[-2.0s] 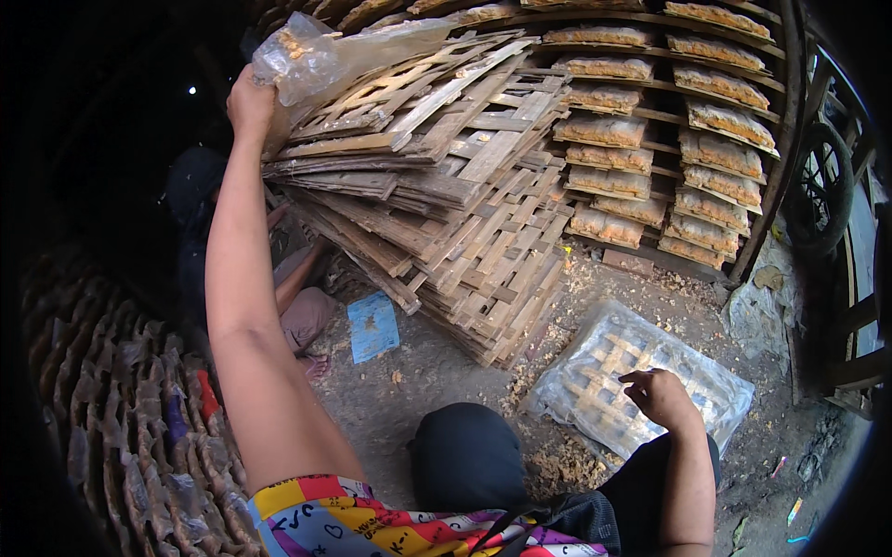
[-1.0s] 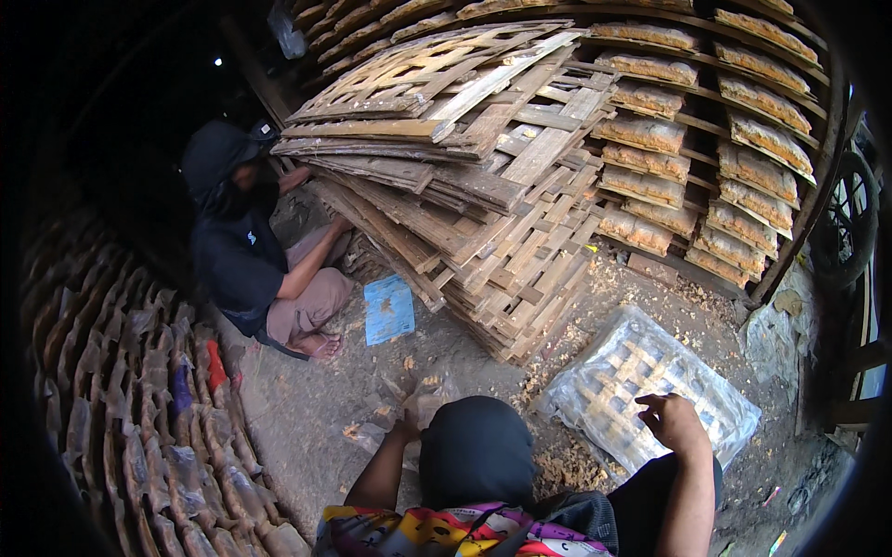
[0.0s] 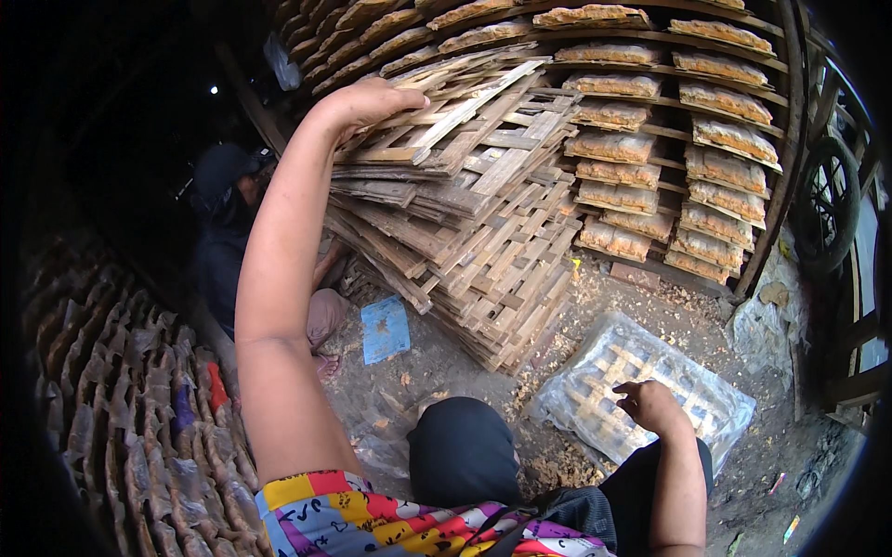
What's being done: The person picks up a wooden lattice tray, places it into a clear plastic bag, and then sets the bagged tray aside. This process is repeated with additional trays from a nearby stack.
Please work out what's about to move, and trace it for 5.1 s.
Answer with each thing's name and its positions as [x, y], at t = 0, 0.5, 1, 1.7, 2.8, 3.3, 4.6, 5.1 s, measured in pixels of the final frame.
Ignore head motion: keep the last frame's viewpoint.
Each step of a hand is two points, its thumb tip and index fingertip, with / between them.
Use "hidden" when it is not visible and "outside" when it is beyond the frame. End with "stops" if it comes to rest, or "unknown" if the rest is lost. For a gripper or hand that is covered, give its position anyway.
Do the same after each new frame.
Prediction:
woven bamboo lattice tray: [425, 84] [321, 57] [222, 73] [115, 248] [377, 373] [386, 373] [719, 384] [771, 431]
left hand: [427, 104]/[404, 111] [255, 27]/[257, 38] [123, 60]/[141, 63] unknown
right hand: [619, 404]/[616, 394] [623, 405]/[620, 393] [626, 404]/[623, 391] [632, 417]/[628, 402] [591, 439]/[578, 430] [404, 422]/[399, 422] [810, 326]/[790, 336] unknown

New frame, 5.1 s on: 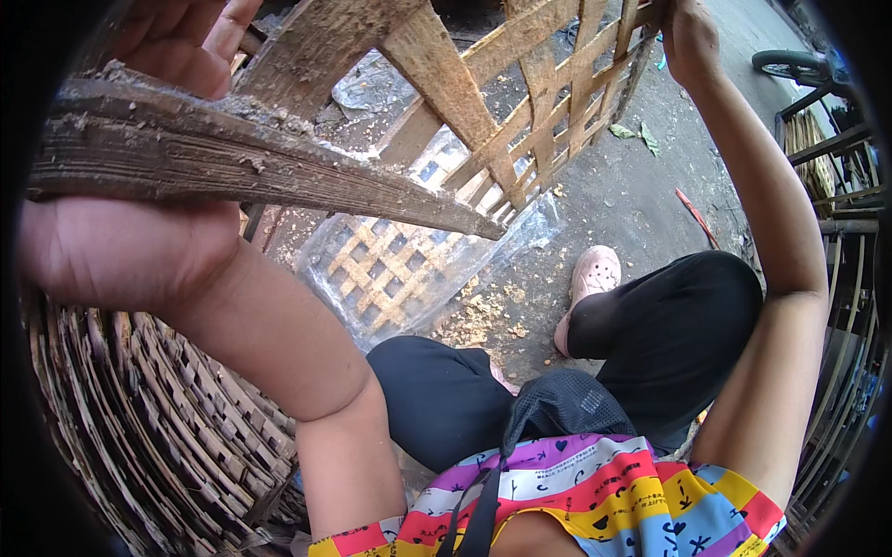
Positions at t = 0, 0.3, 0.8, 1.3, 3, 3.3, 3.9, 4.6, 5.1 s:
woven bamboo lattice tray: [467, 104] [432, 114] [450, 171] [438, 156] [429, 221] [425, 217] [434, 222] [431, 222] [425, 223]
right hand: outside outside/[629, 1] [551, 80]/[537, 92] [428, 254]/[410, 233] [464, 281]/[427, 260] [455, 274]/[429, 261] [429, 273]/[433, 279] [462, 296]/[451, 278] [440, 280]/[436, 270]

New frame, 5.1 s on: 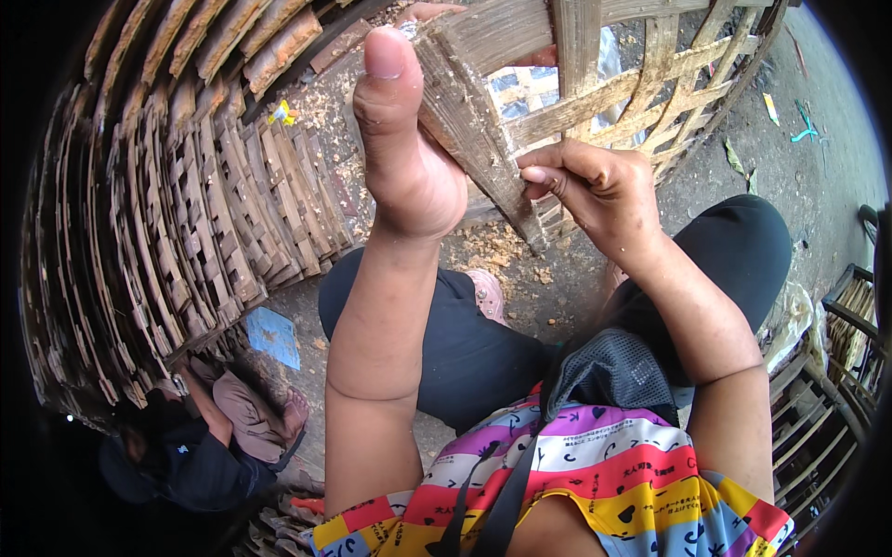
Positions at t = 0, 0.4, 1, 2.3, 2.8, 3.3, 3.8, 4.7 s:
woven bamboo lattice tray: [606, 91] [597, 98] [589, 91] [598, 92] [637, 124] [580, 115] [572, 111] [590, 108]
left hand: [302, 70]/outside [309, 115]/[467, 18] [295, 82]/outside [334, 63]/outside [353, 92]/[473, 32] [456, 39]/[476, 12] [451, 46]/[473, 13] [486, 69]/[513, 16]
right hand: [528, 178]/[528, 166] [545, 197]/[555, 195] [555, 197]/[540, 188] [533, 178]/[535, 173] [516, 290]/[533, 282] [556, 228]/[563, 220] [533, 200]/[527, 178] [542, 195]/[541, 185]

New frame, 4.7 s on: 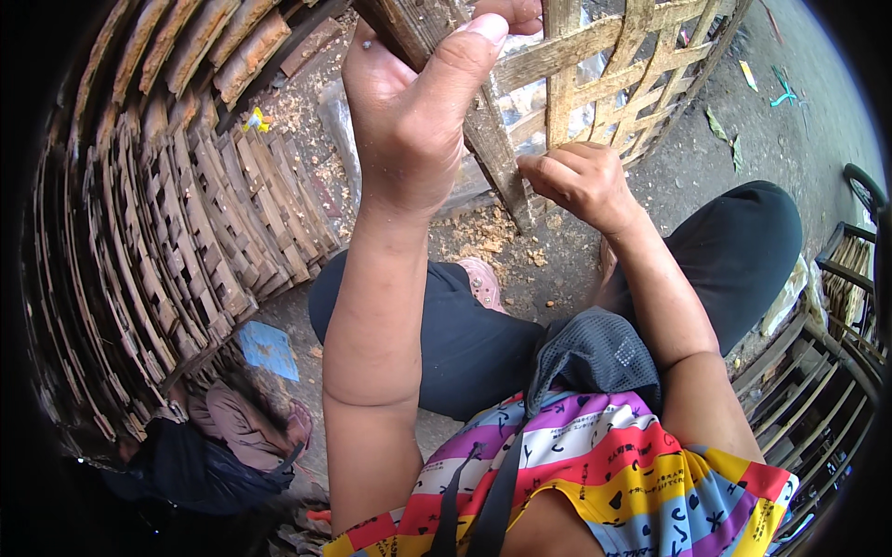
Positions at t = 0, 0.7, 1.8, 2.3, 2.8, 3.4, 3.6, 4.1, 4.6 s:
woven bamboo lattice tray: [585, 70] [601, 96] [565, 118] [549, 125] [553, 109] [543, 118] [533, 99] [508, 85] [539, 99]
left hand: [475, 35]/outside [475, 42]/outside [448, 22]/outside [397, 17]/outside [402, 18]/outside [387, 15]/outside [396, 18]/outside [444, 19]/outside [391, 50]/[386, 6]
right hand: [533, 173]/[531, 162] [544, 212]/[541, 202] [547, 220]/[543, 216] [548, 250]/[558, 254] [525, 223]/[528, 228] [539, 235]/[544, 243] [542, 280]/[553, 277] [546, 240]/[551, 239] [540, 237]/[539, 237]

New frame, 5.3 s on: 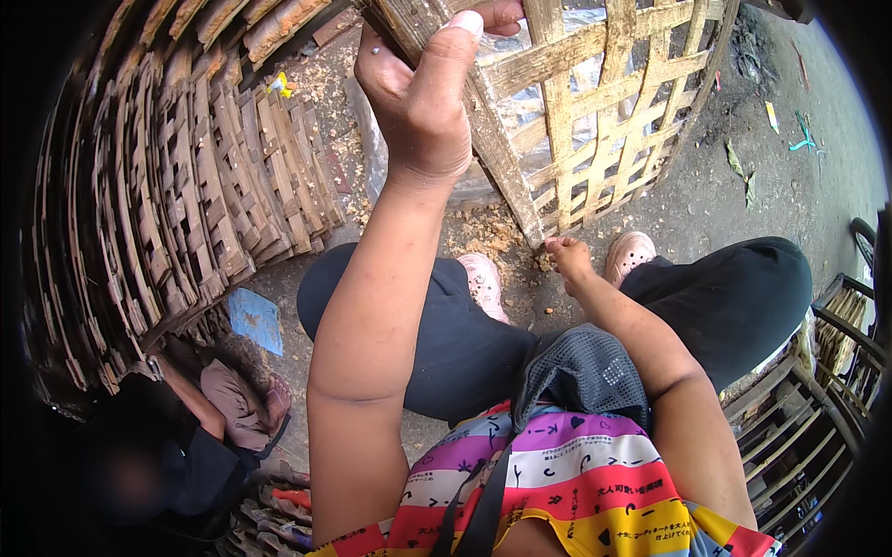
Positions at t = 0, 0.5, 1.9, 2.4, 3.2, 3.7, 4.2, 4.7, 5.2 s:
woven bamboo lattice tray: [592, 97] [612, 96] [621, 90] [620, 125] [676, 149] [656, 145] [698, 102] [530, 2] [501, 104]
left hand: [455, 32]/outside [468, 27]/outside [469, 15]/[478, 2] [482, 154]/[486, 47] [676, 215]/[645, 102] [640, 203]/[609, 63] [304, 49]/[358, 1] [315, 49]/[394, 49] [348, 132]/[361, 141]
right hand: [544, 241]/[545, 245] [558, 246]/[561, 243] [543, 254]/[542, 231] [685, 40]/outside unknown

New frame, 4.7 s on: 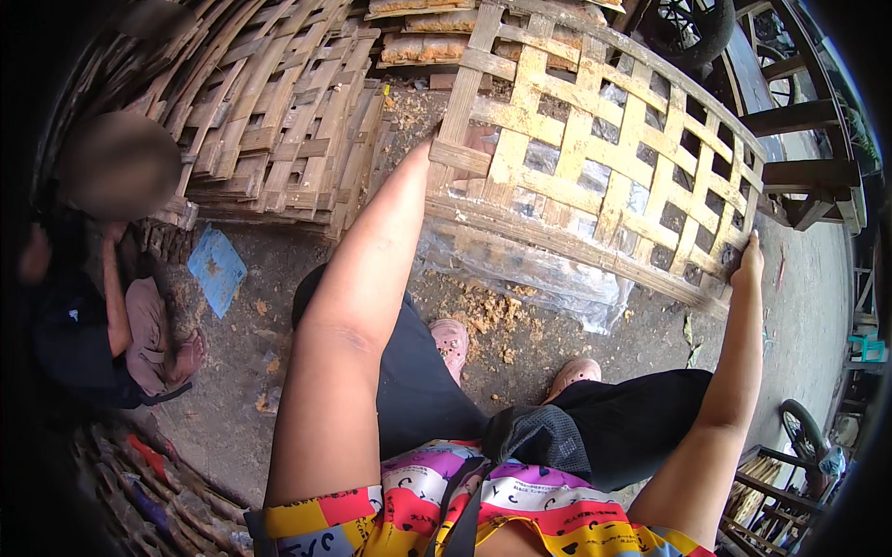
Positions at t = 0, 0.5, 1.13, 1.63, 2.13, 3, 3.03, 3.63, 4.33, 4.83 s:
clear plastic sheet: [273, 379] [273, 379] [273, 379] [273, 379] [273, 379] [273, 379] [273, 375] [280, 348] [472, 253] [565, 261]
woven bamboo lattice tray: [599, 153] [528, 218] [537, 226] [532, 215] [540, 214] stops
left hand: [465, 95]/[507, 135] [417, 169]/[418, 183] [436, 188]/[428, 185] [456, 203]/[440, 192] [359, 294]/[361, 286] [315, 404]/[315, 410] [314, 403]/[313, 408] [311, 372]/[303, 352] [431, 294]/[449, 279] [613, 306]/[594, 149]
right hand: [758, 233]/[746, 240] [645, 249]/[642, 260] [632, 252]/[638, 257] [615, 260]/[624, 245] [639, 246]/[638, 243] [632, 224]/[626, 215] [631, 224]/[625, 215] [577, 234]/[566, 221] [520, 267]/[502, 198] [610, 215]/[619, 219]

